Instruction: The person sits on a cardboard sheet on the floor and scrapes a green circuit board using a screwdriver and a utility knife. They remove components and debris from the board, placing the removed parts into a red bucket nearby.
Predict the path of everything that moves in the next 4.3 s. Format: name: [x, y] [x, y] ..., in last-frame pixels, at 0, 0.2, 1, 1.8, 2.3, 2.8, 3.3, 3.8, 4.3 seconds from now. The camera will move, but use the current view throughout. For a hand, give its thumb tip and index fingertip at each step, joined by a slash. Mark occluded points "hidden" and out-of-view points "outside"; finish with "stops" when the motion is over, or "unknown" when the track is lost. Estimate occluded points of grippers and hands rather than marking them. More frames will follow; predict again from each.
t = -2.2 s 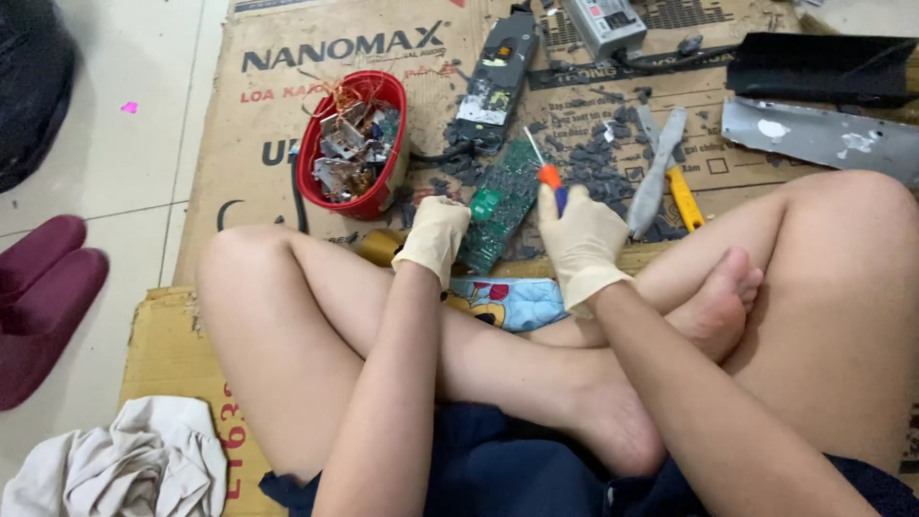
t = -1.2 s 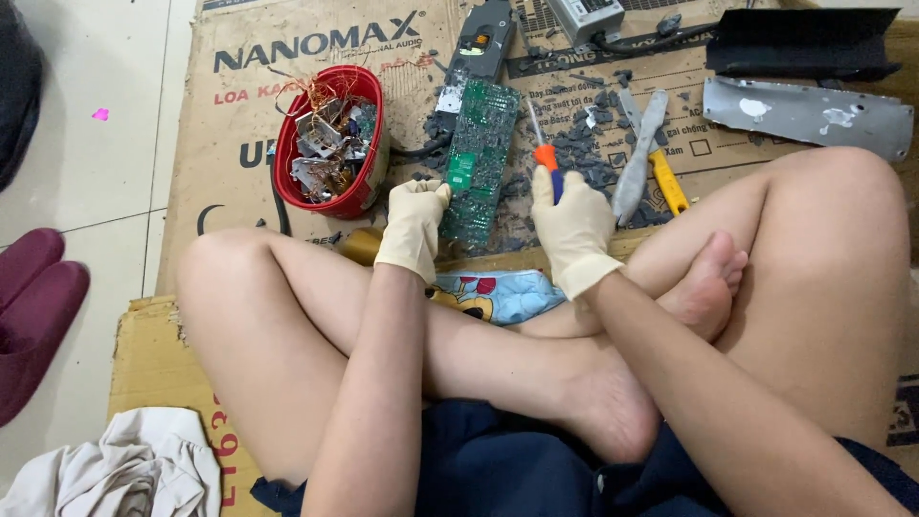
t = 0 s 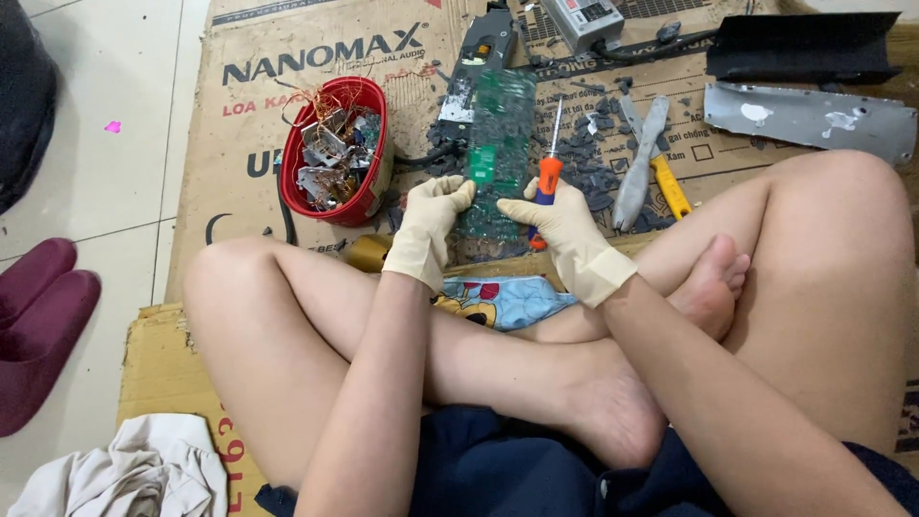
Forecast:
green circuit board: [498, 162] [508, 166] [410, 149] [404, 156] [406, 156] [414, 150] [420, 145] [447, 150] [471, 155]
orange and blue screwdriver: [550, 171] [561, 167] [551, 163] [482, 215] [483, 199] [475, 236] [455, 224] [490, 205] [522, 208]
left hand: [479, 183]/[469, 183] [486, 183]/[475, 180] [436, 163]/[420, 168] [423, 175]/[404, 181] [415, 172]/[404, 178] [412, 162]/[403, 169] [411, 160]/[404, 165] [423, 156]/[425, 165] [442, 144]/[452, 158]
right hand: [498, 204]/[529, 195] [506, 204]/[539, 194] [523, 164]/[531, 175] [477, 231]/[482, 250] [457, 226]/[462, 235] [453, 254]/[460, 284] [454, 242]/[456, 234] [482, 215]/[482, 213] [488, 214]/[496, 229]

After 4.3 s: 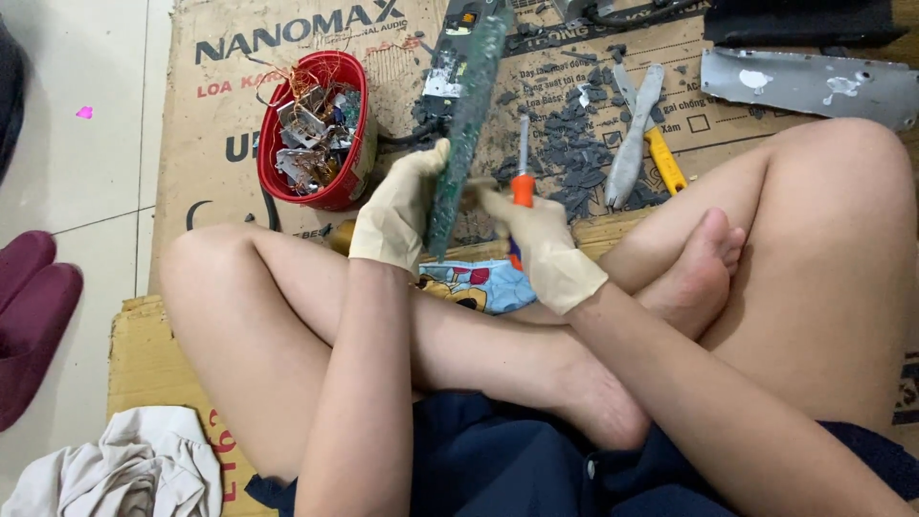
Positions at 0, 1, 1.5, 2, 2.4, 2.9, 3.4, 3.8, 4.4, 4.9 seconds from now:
green circuit board: [468, 134] [494, 152] [496, 156] [494, 158] [496, 161] [497, 162] [490, 162] [486, 175] [487, 197] [480, 180]
orange and blue screwdriver: [523, 188] [534, 188] [533, 188] [529, 187] [530, 185] [530, 186] [530, 186] [546, 185] stops
left hand: [438, 122]/[450, 137] [469, 156]/[481, 171] [488, 156]/[479, 171] [501, 153]/[489, 168] [499, 150]/[489, 169] [494, 159]/[483, 173] [496, 143]/[478, 180] [499, 162]/[469, 175] [475, 181]/[465, 192] [450, 168]/[448, 179]
right hand: [488, 196]/[496, 211] [501, 190]/[507, 208] [503, 200]/[507, 207] [500, 205]/[507, 209] [503, 205]/[508, 207] [504, 205]/[510, 208] [506, 205]/[509, 212] [517, 197]/[518, 206] [510, 190]/[501, 209] [530, 183]/[527, 210]

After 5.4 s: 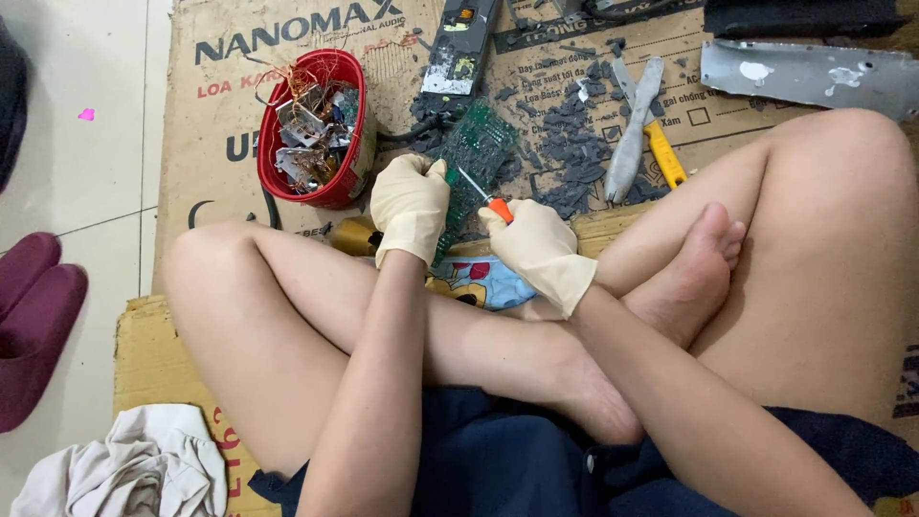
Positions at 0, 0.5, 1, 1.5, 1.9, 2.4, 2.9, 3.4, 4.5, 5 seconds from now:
green circuit board: [467, 175] [466, 170] [475, 165] [473, 169] [430, 148] [457, 171] [458, 172] [461, 163] stops
orange and blue screwdriver: [500, 210] [502, 202] [506, 201] [513, 203] [516, 179] [524, 186] [524, 190] [534, 181] [504, 185] [523, 177]
left hand: [439, 162]/[437, 174] [441, 160]/[440, 172] [445, 154]/[441, 165] [445, 159]/[442, 171] [395, 146]/[398, 160] [430, 162]/[423, 167] [434, 159]/[424, 164] [435, 157]/[429, 165] stops
right hand: [491, 212]/[505, 229] [491, 208]/[500, 220] [489, 202]/[510, 216] [495, 203]/[516, 217] [495, 177]/[507, 198] [512, 191]/[530, 200] [511, 190]/[533, 204] [518, 182]/[543, 198] [483, 191]/[506, 202] [508, 182]/[531, 192]

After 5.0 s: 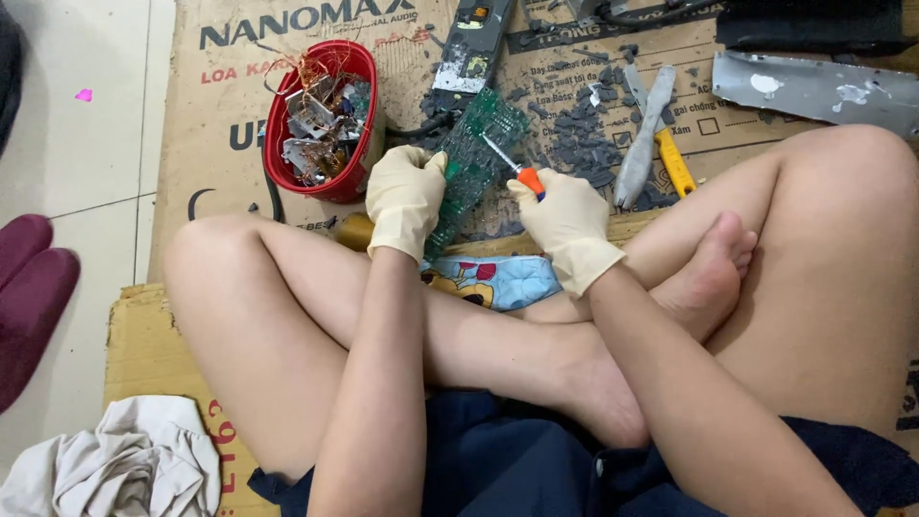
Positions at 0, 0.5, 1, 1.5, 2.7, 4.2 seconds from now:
green circuit board: [471, 168] [475, 172] [474, 172] [482, 196] stops
orange and blue screwdriver: [528, 180] [525, 189] [523, 189] [546, 179] [532, 186] [535, 224]
left hand: [438, 158]/[438, 166] [447, 160]/[443, 172] [447, 161]/[442, 172] [460, 181]/[454, 183] [474, 214]/[451, 205] [475, 233]/[452, 210]
right hand: [513, 184]/[534, 195] [509, 192]/[528, 204] [508, 191]/[528, 207] [542, 175]/[526, 208] [531, 175]/[515, 212] [530, 229]/[535, 208]

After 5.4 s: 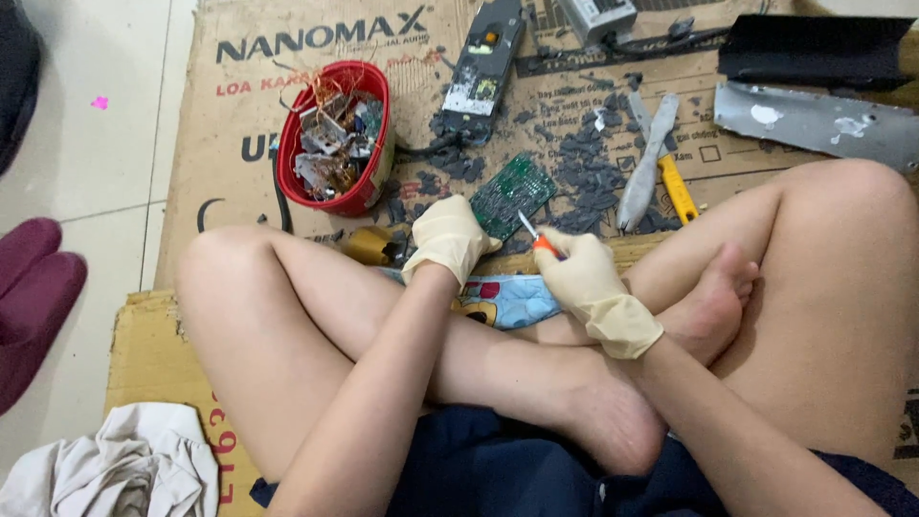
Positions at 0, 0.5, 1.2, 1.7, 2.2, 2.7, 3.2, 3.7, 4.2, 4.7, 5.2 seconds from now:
orange and blue screwdriver: [543, 246] [538, 247] [545, 210] [551, 206] [537, 206] [544, 204] [536, 194] [518, 199] [520, 203] [520, 195] [591, 197]
left hand: [495, 249]/[461, 225] [492, 252]/[458, 228] [490, 251]/[454, 227] [490, 248]/[458, 227] [490, 252]/[458, 229] [491, 250]/[461, 227] [489, 252]/[465, 231] [487, 245]/[466, 233] [486, 243]/[465, 232] [497, 245]/[461, 230] [473, 190]/[470, 192]
right hand: [533, 254]/[535, 238] [530, 256]/[529, 233] [539, 215]/[542, 196] [558, 206]/[562, 197] [541, 201]/[547, 193] [547, 202]/[546, 200] [529, 197]/[534, 186] [514, 194]/[521, 188] [528, 200]/[527, 198] [527, 191]/[526, 187] [595, 191]/[606, 195]

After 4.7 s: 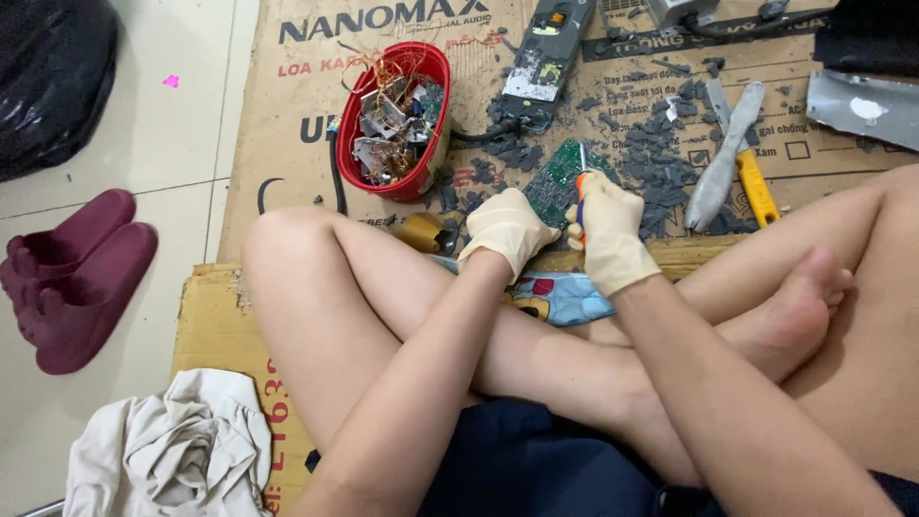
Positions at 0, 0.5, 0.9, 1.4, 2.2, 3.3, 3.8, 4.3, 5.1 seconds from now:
green circuit board: [553, 201] [566, 189] [588, 204] [591, 199] [590, 209] [587, 179] [580, 174] [578, 182] [581, 189]
orange and blue screwdriver: [583, 182] [664, 187] [672, 179] [680, 177] [681, 179] [686, 179] [679, 176] stops
grey-handled scraper knife: [727, 154] [725, 136] [734, 131] stops
left hand: [557, 236]/[518, 217] [534, 176]/[530, 178] [551, 175]/[545, 184] [543, 177]/[541, 184] [547, 184]/[543, 187] [537, 165]/[535, 175] stops
right hand: [592, 179]/[590, 174] [669, 181]/[681, 186] [658, 158]/[664, 159] [655, 168]/[660, 169] [663, 181]/[656, 190] [706, 145]/[681, 147] [656, 160]/[655, 158] [655, 174]/[643, 186] [649, 171]/[649, 161]

